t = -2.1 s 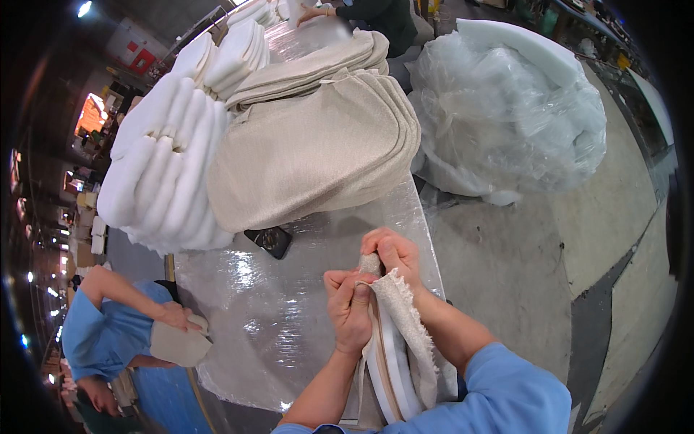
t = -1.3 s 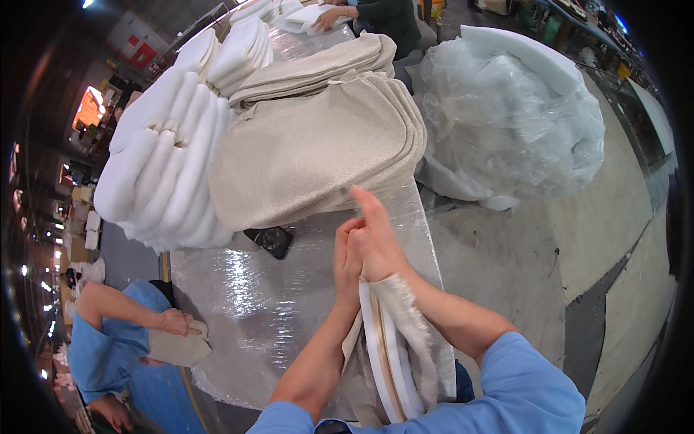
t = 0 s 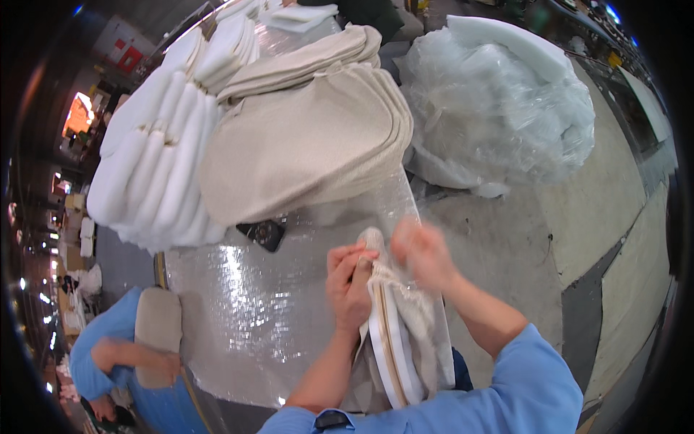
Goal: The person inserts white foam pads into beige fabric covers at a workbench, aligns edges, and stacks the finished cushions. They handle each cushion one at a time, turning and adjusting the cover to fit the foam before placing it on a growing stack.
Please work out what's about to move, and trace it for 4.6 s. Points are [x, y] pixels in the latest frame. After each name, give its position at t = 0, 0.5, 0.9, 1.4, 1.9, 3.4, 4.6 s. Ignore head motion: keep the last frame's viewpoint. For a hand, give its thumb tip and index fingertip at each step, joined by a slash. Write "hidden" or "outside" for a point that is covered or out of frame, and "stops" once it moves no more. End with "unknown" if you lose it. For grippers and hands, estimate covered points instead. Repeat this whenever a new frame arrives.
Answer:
foam cushion in beige cover: [395, 331] [385, 315] [363, 326] [350, 349] [366, 349] [402, 344] [398, 310]
left hand: [367, 261]/[374, 253] [333, 395]/[343, 382] [341, 417]/[339, 391] [249, 354]/[258, 335] [281, 283]/[305, 259] [355, 270]/[368, 277] [357, 213]/[381, 235]
right hand: [388, 240]/[387, 246] [351, 209]/[347, 218] [360, 186]/[352, 191] [453, 309]/[458, 313] [386, 354]/[387, 339] [373, 258]/[376, 257] [407, 288]/[401, 289]

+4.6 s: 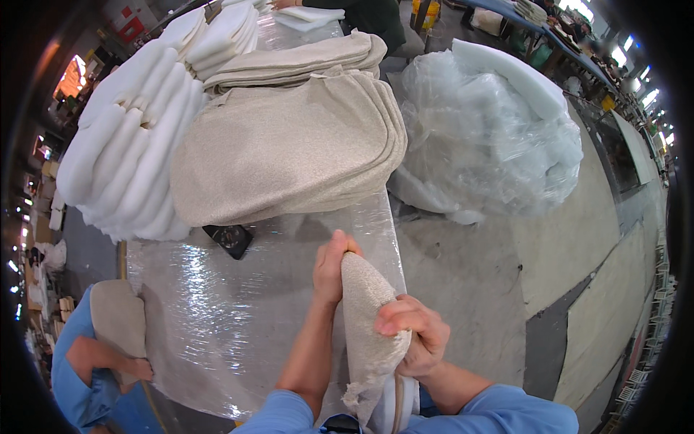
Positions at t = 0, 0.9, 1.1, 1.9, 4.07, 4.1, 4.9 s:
foam cushion in beige cover: [374, 342] [359, 336] [361, 334] [363, 335] [360, 334] [362, 334] [359, 360]
left hand: [338, 232]/[360, 259] [300, 204]/[321, 192] [324, 194]/[339, 182] [301, 245]/[325, 219] [339, 230]/[356, 259] [340, 229]/[356, 261] [336, 252]/[343, 265]
right hand: [387, 322]/[383, 324] [412, 173]/[376, 171] [370, 168]/[328, 170] [389, 254]/[360, 208] [367, 313]/[372, 314] [367, 314]/[373, 315] [343, 306]/[349, 309]

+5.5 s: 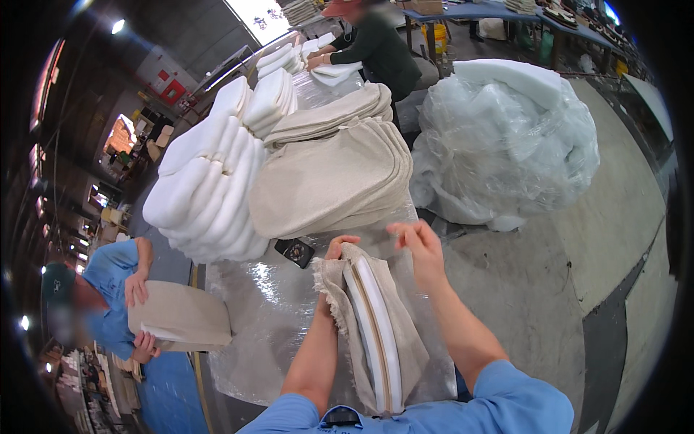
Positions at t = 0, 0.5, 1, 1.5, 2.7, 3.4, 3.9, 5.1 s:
foam cushion in beige cover: [373, 325] [384, 325] [385, 343] [384, 355] [387, 375] [388, 378] [386, 381] [382, 428]
left hand: [341, 244]/[357, 242] [360, 341]/[370, 343] [277, 360]/[299, 347] [290, 371]/[309, 369] [329, 395]/[330, 386] [331, 396]/[315, 388] [406, 416]/[398, 395] outside/[411, 427]
right hand: [403, 233]/[394, 229] [368, 248]/[359, 236] [480, 270]/[461, 280] [465, 299]/[443, 310] [419, 323]/[426, 293] [414, 387]/[409, 361] [377, 379]/[363, 358] [396, 400]/[377, 385]

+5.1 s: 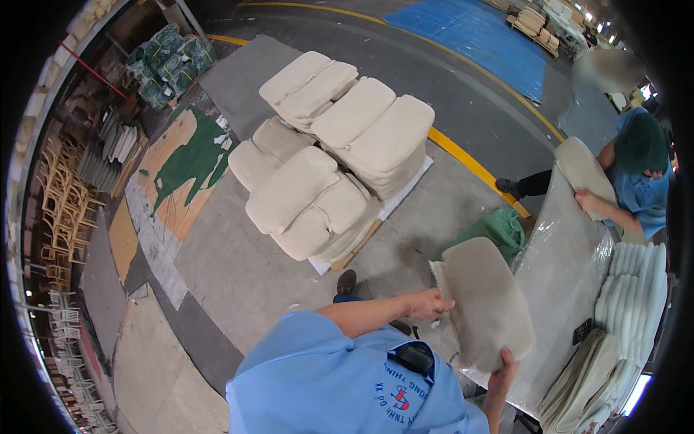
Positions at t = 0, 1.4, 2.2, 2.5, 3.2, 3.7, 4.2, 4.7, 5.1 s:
foam cushion in beige cover: [486, 304] [303, 185] [376, 224] stops
white foam pad: [653, 288] [653, 288] [653, 288] [653, 288] [653, 288] [654, 286] [655, 284] [586, 332] [526, 335]
left hand: [455, 307]/[447, 304] [262, 208]/[264, 216] [316, 214]/[314, 214] [368, 209]/[364, 207] [492, 276]/[486, 268] [499, 288]/[489, 281] [490, 296]/[480, 291] [568, 350]/[562, 334] [535, 328]/[532, 319]
right hand: [506, 348]/[512, 335] [365, 184]/[384, 178] [369, 219]/[378, 217] [455, 318]/[450, 318] [615, 352]/[613, 346] unknown

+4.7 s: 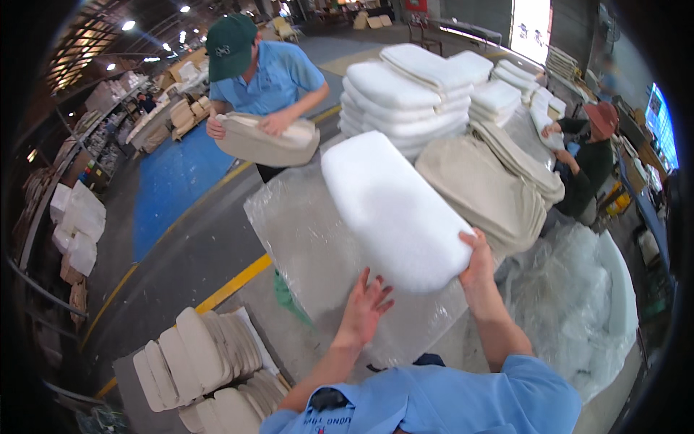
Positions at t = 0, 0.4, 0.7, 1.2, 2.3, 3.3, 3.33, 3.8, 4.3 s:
white foam pad: [396, 212] [375, 302] [366, 328] [358, 329] [378, 341] [378, 345] [378, 346] [277, 367] [277, 367]
beige fabric cover: [479, 184] [479, 184] [479, 184] [479, 184] [479, 184] [427, 222] [421, 229] [430, 282] [431, 256]
left hand: [374, 282]/[370, 271] [337, 324]/[343, 310] [328, 319]/[327, 316] [283, 334]/[301, 333] [372, 356]/[375, 328] [379, 362]/[381, 338] [377, 357]/[378, 334] [309, 342]/[318, 320] outside
right hand: [461, 232]/[466, 226] [404, 372]/[409, 348] [443, 321]/[445, 314] [410, 275]/[412, 282] [458, 302]/[457, 302] [468, 202]/[465, 195] [466, 205]/[462, 199] [445, 245]/[447, 248] [437, 245]/[439, 241]

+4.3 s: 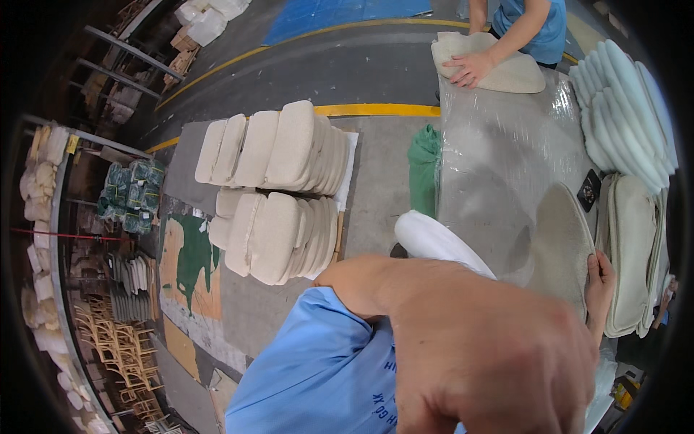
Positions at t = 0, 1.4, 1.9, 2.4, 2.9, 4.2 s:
white foam pad: [445, 247] [445, 247] [445, 247] [445, 247] [445, 247] [475, 275]
beige fabric cover: [562, 250] [554, 225] [553, 225] [568, 233] [584, 234] [558, 379]
left hand: outside outside outside [517, 162]/[516, 169] [563, 200]/[557, 204] [429, 264]/[457, 259]
right hand: [592, 255]/[591, 252] [596, 243]/[594, 231] [594, 242]/[592, 231] [616, 256]/[611, 243] [606, 287]/[620, 264] [613, 387]/[617, 378]

